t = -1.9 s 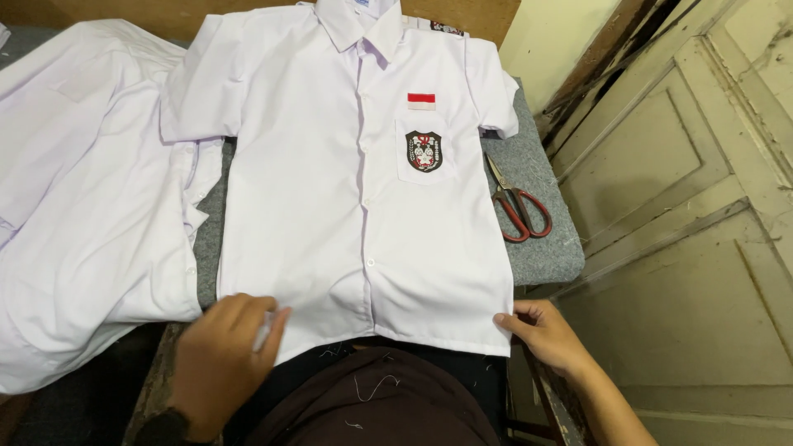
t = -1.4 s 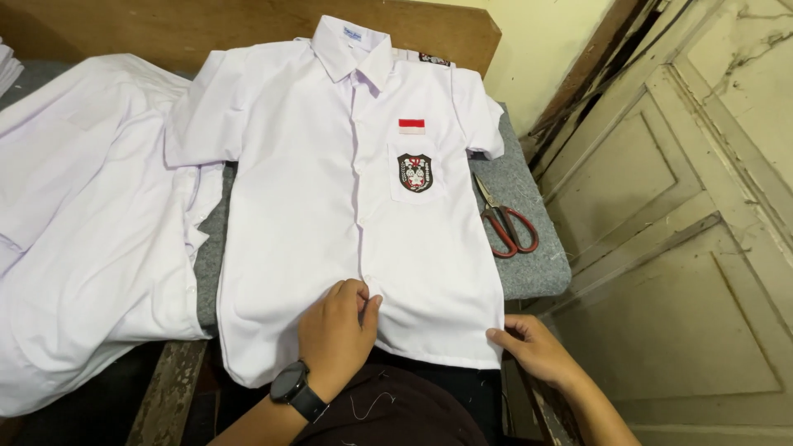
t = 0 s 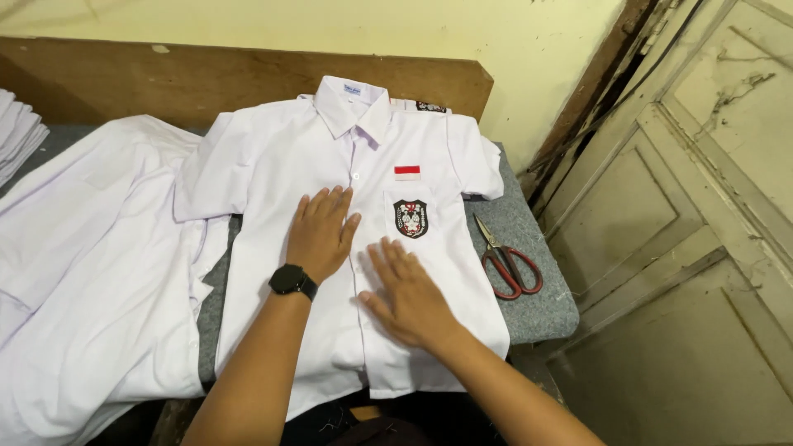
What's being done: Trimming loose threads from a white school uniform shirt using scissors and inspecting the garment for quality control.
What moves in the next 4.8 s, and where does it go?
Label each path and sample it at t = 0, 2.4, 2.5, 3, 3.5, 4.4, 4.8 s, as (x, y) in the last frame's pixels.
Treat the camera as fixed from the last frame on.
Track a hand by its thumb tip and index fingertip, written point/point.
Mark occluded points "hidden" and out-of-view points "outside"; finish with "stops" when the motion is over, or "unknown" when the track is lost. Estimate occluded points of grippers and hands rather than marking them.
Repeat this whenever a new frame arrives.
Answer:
white uniform shirt with badge and flag patch: (353, 254) (357, 231) (355, 230) (357, 236) stops
red-handled scissors: (503, 260) (503, 260) (503, 260) (503, 260) (503, 260) (532, 253) (460, 262)
left hand: (359, 215)/(350, 192) (381, 197)/(390, 146) (377, 202)/(386, 146) (381, 251)/(382, 181) (379, 245)/(384, 222) (374, 231)/(375, 240) (377, 227)/(376, 234)
right hand: (356, 295)/(366, 250) (338, 302)/(341, 276) (337, 302)/(338, 275) (382, 268)/(397, 217) (447, 246)/(460, 214) (525, 276)/(541, 255) (461, 277)/(459, 243)

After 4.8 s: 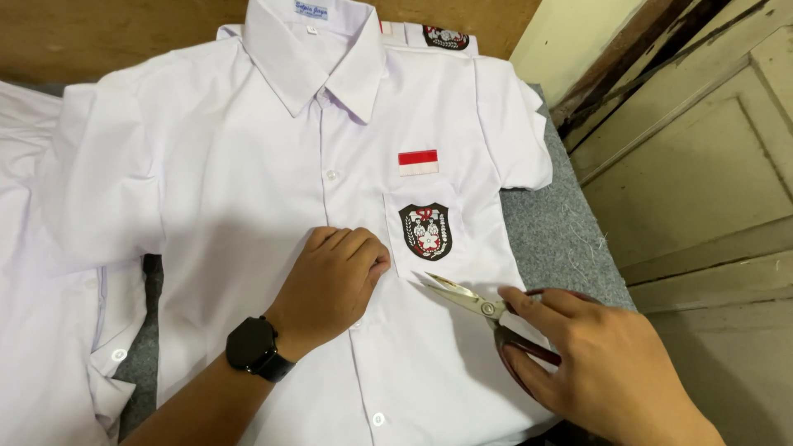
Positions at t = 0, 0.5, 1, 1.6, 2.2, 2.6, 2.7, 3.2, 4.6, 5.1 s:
red-handled scissors: (506, 320) (476, 285) (460, 269) (450, 269) (442, 268) (442, 273) (464, 269) (583, 293) (574, 302) (574, 302)
left hand: (377, 261)/(376, 271) (380, 241)/(377, 265) (392, 240)/(382, 258) (391, 237)/(387, 258) (395, 237)/(390, 258) (388, 227)/(388, 247) (380, 219)/(384, 237) (426, 299)/(421, 319) (496, 363)/(489, 385) outside
right hand: (509, 346)/(504, 289) (477, 314)/(465, 262) (463, 290)/(432, 246) (449, 292)/(424, 247) (445, 290)/(421, 248) (449, 295)/(424, 247) (473, 294)/(449, 247) (580, 329)/(594, 278) (651, 291)/(644, 321) outside

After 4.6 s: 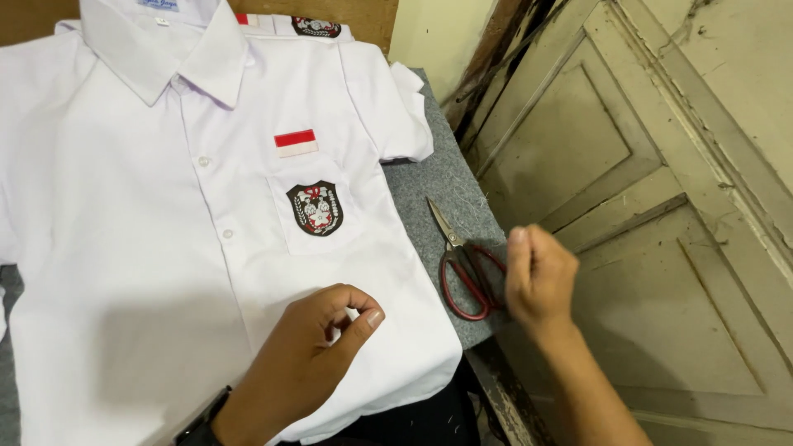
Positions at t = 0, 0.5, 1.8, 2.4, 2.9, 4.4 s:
white uniform shirt with badge and flag patch: (240, 270) (240, 270) (249, 273) (249, 283) (251, 281) (250, 288)
left hand: (375, 312)/(375, 334) outside outside outside (436, 426)/(433, 383) outside/(439, 393)
right hand: (517, 233)/(517, 260) outside (431, 398)/(434, 351) (448, 410)/(442, 401) (445, 418)/(468, 351) (462, 399)/(468, 380)

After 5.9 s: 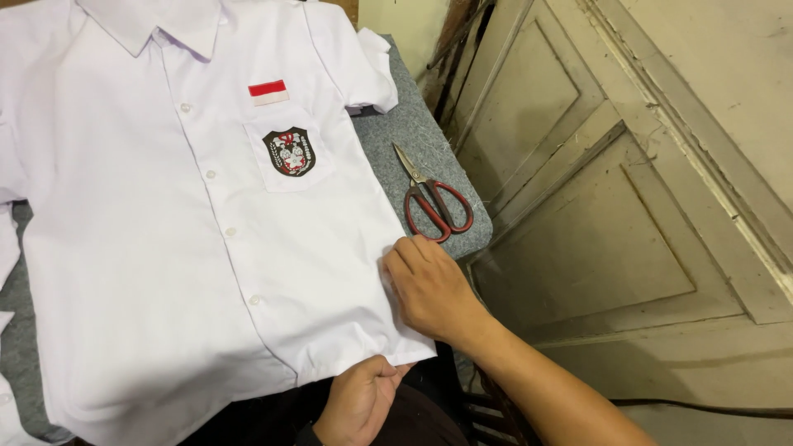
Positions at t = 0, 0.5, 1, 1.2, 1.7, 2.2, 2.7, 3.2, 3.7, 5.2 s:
white uniform shirt with badge and flag patch: (228, 222) (224, 221) (219, 227) (213, 224) (213, 231) (218, 226) (214, 228) (218, 226) (215, 229) (212, 235)
left hand: (394, 371)/(391, 339) (403, 362)/(413, 353) (275, 379)/(283, 367) (288, 384)/(275, 351) (302, 386)/(289, 360) (328, 390)/(326, 380) (328, 393)/(323, 366) (301, 373)/(314, 364) (304, 373)/(314, 359) (164, 427)/outside
right hand: (394, 270)/(398, 271) (417, 291)/(417, 297) (403, 306)/(413, 292) (354, 324)/(351, 307) (280, 341)/(279, 336) (376, 389)/(366, 384) (340, 386)/(340, 382) (327, 357)/(313, 347) (282, 331)/(279, 329) (370, 309)/(367, 285)

